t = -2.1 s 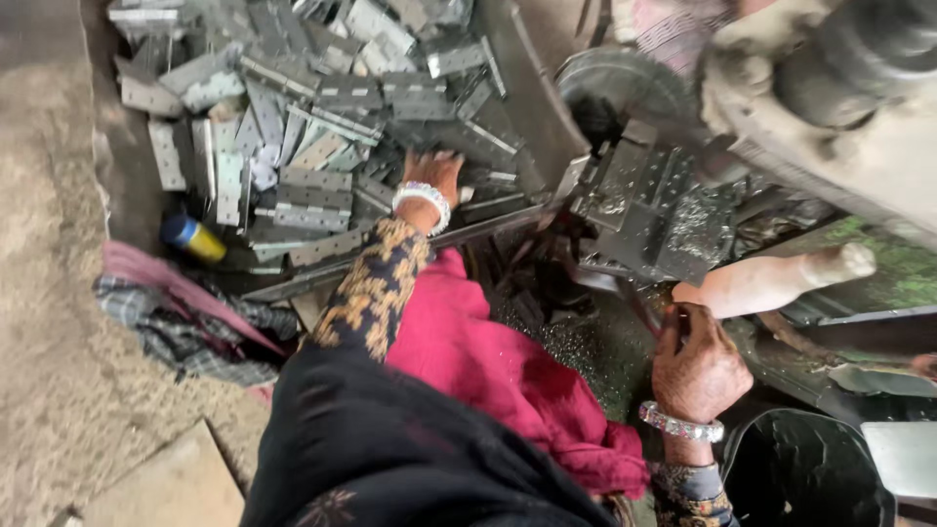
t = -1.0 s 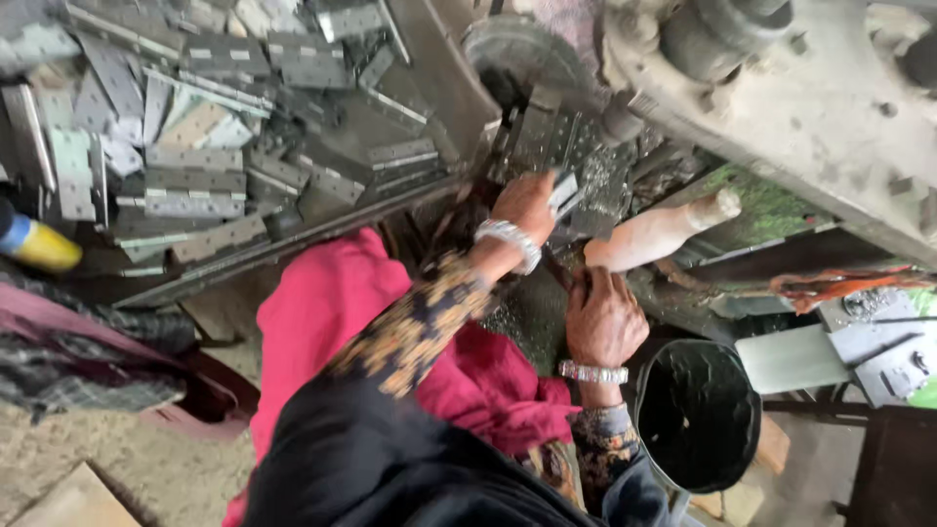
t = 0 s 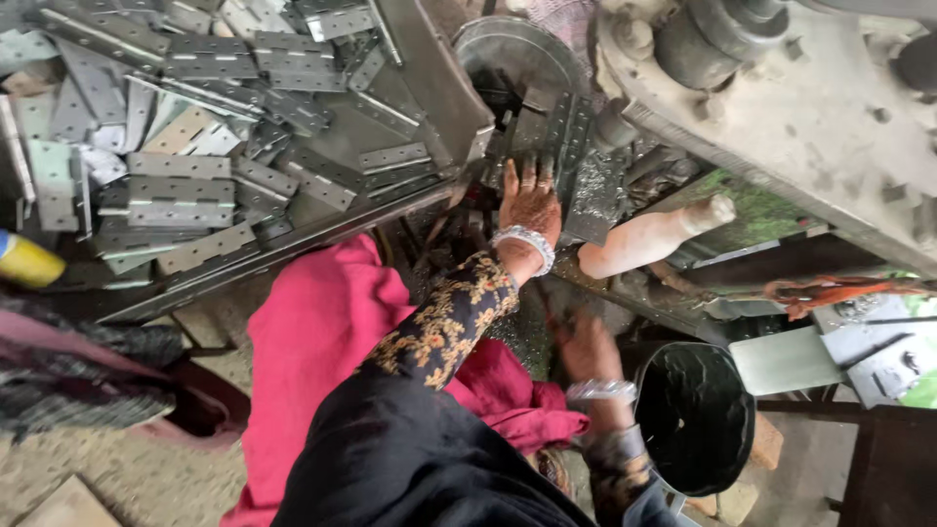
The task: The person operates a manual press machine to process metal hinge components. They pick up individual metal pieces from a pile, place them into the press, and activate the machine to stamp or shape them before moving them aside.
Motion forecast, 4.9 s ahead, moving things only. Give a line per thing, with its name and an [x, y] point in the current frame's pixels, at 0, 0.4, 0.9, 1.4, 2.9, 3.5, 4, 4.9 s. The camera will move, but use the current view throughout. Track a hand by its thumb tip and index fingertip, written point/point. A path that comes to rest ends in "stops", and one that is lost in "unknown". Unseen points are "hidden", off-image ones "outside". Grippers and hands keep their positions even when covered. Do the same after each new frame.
press lever handle: [548, 310] [549, 306] [541, 328] [554, 295] [547, 320] [548, 310] [555, 294] [551, 290]
steel hinge: [562, 149] [565, 147] [570, 128] [550, 223] [564, 162] [568, 138] stops
steel hinge: [394, 157] [394, 157] [394, 157] [394, 157] [394, 157] [394, 157] [405, 155] [545, 198]
left hand: [549, 205]/[542, 192] [550, 190]/[547, 169] [554, 177]/[552, 155] [528, 240]/[531, 228] [553, 203]/[550, 183] [547, 192]/[548, 172] [412, 157]/[404, 148] [537, 183]/[539, 174]
right hand: [546, 331]/[566, 331] [555, 330]/[570, 336] [546, 343]/[554, 342] [566, 295]/[586, 273] [548, 336]/[555, 334] [555, 329]/[566, 331] [569, 295]/[594, 271] [560, 303]/[575, 280]

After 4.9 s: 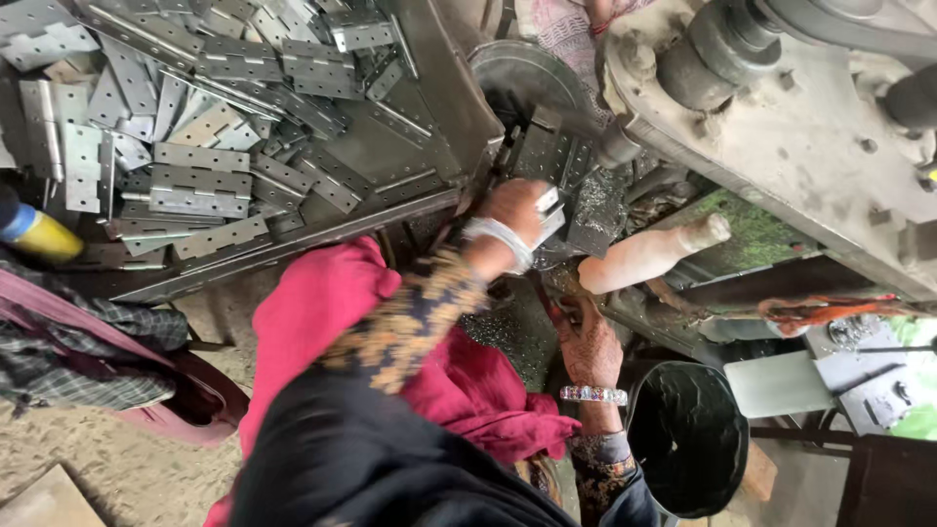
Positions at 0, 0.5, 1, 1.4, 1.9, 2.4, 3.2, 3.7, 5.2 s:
press lever handle: [549, 303] [553, 316] [544, 337] [555, 320] [549, 322] [540, 336] [537, 341] [553, 306] [551, 316]
steel hinge: [549, 212] [563, 172] [564, 168] [566, 167] [566, 167] [567, 162] [568, 159] [563, 224] [571, 166]
left hand: [541, 198]/[543, 190] [554, 228]/[548, 211] [554, 230]/[543, 212] [548, 234]/[543, 218] [539, 234]/[545, 207] [550, 228]/[552, 206] [558, 201]/[557, 179] [550, 234]/[557, 216] [555, 219]/[549, 210]
right hand: [558, 316]/[573, 295] [541, 329]/[565, 312] [536, 347]/[557, 337] [549, 336]/[570, 318] [546, 338]/[563, 335] [547, 350]/[558, 352] [537, 352]/[551, 359] [565, 295]/[578, 288] [553, 347]/[561, 351]

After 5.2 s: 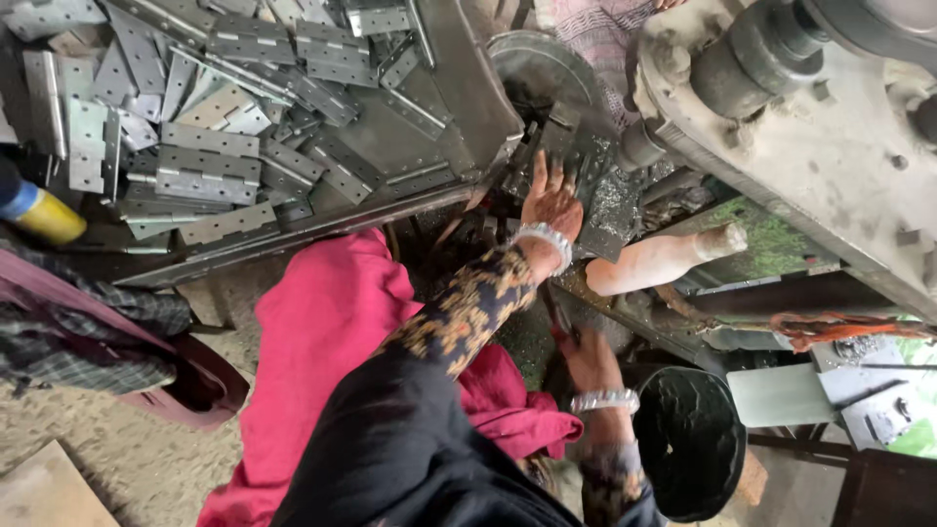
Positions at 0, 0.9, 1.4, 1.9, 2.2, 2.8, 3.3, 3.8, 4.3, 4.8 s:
press lever handle: [555, 315] [551, 318] [562, 315] [553, 298] [551, 296] [560, 318] [555, 319] [542, 324] [537, 340] [560, 305]
steel hinge: [416, 113] [416, 113] [409, 104] [409, 133] [431, 143] [573, 197] [581, 176] [585, 164] [587, 162] [565, 231]
left hand: [565, 217]/[559, 208] [508, 211]/[509, 201] [432, 136]/[417, 103] [414, 153]/[401, 105] [410, 150]/[406, 139] [553, 249]/[547, 236] [556, 228]/[553, 210] [561, 203]/[561, 181] [567, 200]/[568, 179] [552, 246]/[564, 231]
right hand: [555, 345]/[562, 349] [564, 339]/[587, 310] [577, 320]/[594, 310] [569, 306]/[581, 293] [565, 308]/[576, 297] [556, 329]/[576, 299] [544, 338]/[559, 346] [546, 341]/[561, 343] [531, 353]/[546, 359] [579, 298]/[603, 283]

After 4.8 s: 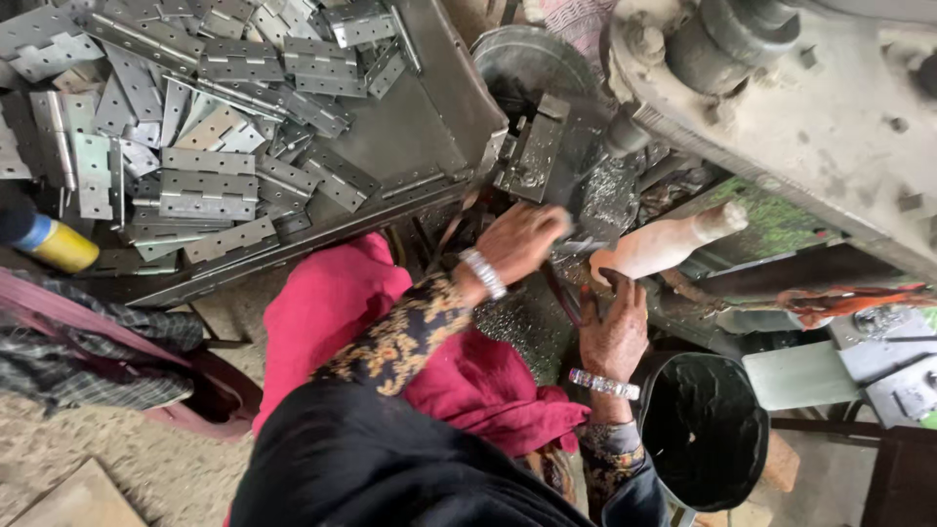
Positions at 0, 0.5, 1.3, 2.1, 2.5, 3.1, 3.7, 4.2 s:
press lever handle: [565, 297] [568, 306] [550, 330] [548, 335] [552, 332] [569, 304] stops
steel hinge: [564, 222] [568, 206] [574, 177] [576, 168] [573, 154] [581, 152] hidden hidden
steel hinge: [413, 186] [413, 186] [413, 186] [413, 186] [413, 186] [422, 176] [567, 181] [570, 184]
left hand: [554, 239]/[565, 223] [549, 245]/[541, 236] [564, 214]/[566, 187] [561, 206]/[559, 190] [569, 191]/[572, 162] [422, 188]/[417, 153] [560, 210]/[560, 207] [585, 242]/[553, 251]
right hand: [584, 289]/[608, 272] [571, 299]/[599, 273] [546, 342]/[561, 347] [545, 345]/[560, 349] [541, 349]/[558, 354] [593, 292]/[619, 276] [582, 303]/[608, 276] [561, 304]/[581, 289]

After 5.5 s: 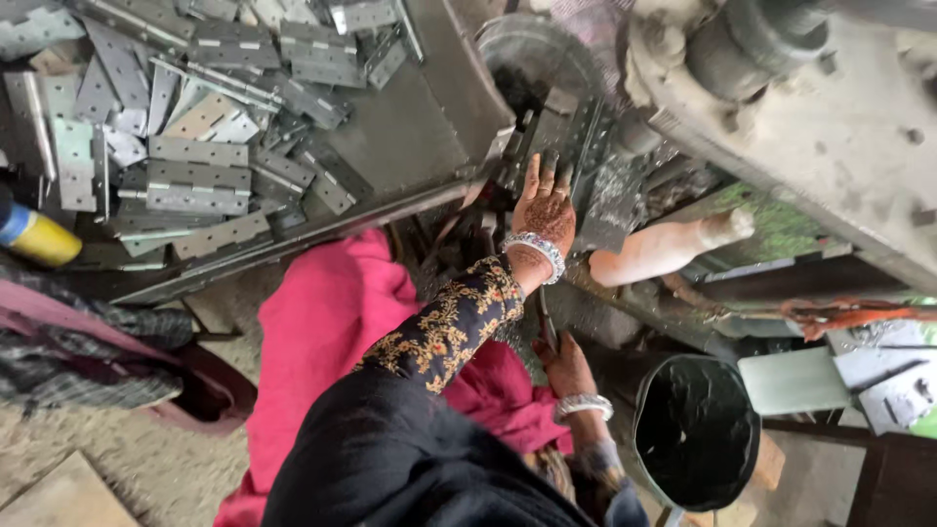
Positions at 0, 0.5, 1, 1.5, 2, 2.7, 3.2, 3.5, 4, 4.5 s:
press lever handle: [546, 325] [555, 308] [564, 309] [573, 308] [555, 321] [549, 317] [558, 314] [545, 326] [563, 310] [563, 310]
steel hinge: [580, 161] [583, 156] [568, 191] [583, 188] [579, 180] [583, 158] [587, 152] [584, 150] hidden hidden
steel hinge: hidden hidden hidden hidden hidden hidden hidden hidden [354, 177] [421, 172]
left hand: [564, 202]/[563, 181] [563, 187]/[570, 156] [538, 226]/[551, 199] [581, 222]/[572, 212] [570, 220]/[558, 208] [552, 218]/[550, 212] [566, 192]/[558, 181] [569, 208]/[561, 200] [385, 176]/[376, 165] [368, 94]/[354, 77]
right hand: [538, 338]/[551, 336] [551, 332]/[564, 326] [581, 297]/[616, 280] [586, 292]/[608, 275] [554, 324]/[576, 311] [549, 339]/[559, 330] [551, 333]/[563, 327] [537, 339]/[554, 330] [592, 294]/[606, 283] [605, 303]/[624, 297]

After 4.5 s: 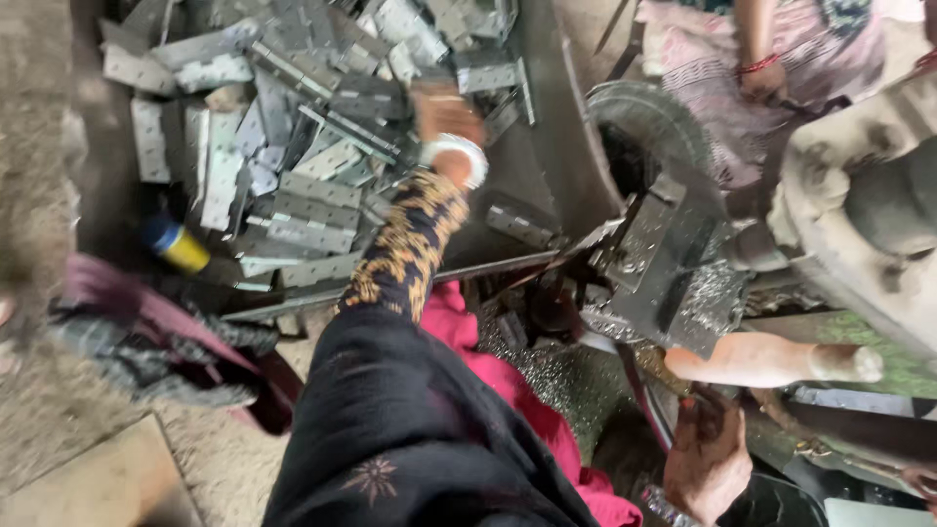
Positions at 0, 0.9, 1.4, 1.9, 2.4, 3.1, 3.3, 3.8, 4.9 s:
press lever handle: [646, 403] [639, 389] [610, 396] [603, 402] [606, 400] [645, 398] [645, 398] [639, 387] [607, 393]
steel hinge: hidden [653, 285] [657, 262] [674, 250] [677, 240] [641, 311] [685, 288] [665, 279] [686, 236]
left hand: [475, 138]/[465, 121] [642, 275]/[656, 244] [637, 288]/[629, 271] [645, 290]/[640, 279] [658, 279]/[651, 254] [617, 313]/[626, 304] [694, 304]/[703, 289] [640, 315]/[632, 305] [651, 277]/[647, 267]
right hand: [685, 396]/[708, 393] [647, 397]/[684, 375] [599, 409]/[626, 400] [594, 412]/[621, 406] [591, 410]/[605, 414] [660, 372]/[708, 361] [667, 373]/[718, 364] [636, 374]/[684, 350] [607, 401]/[619, 407]

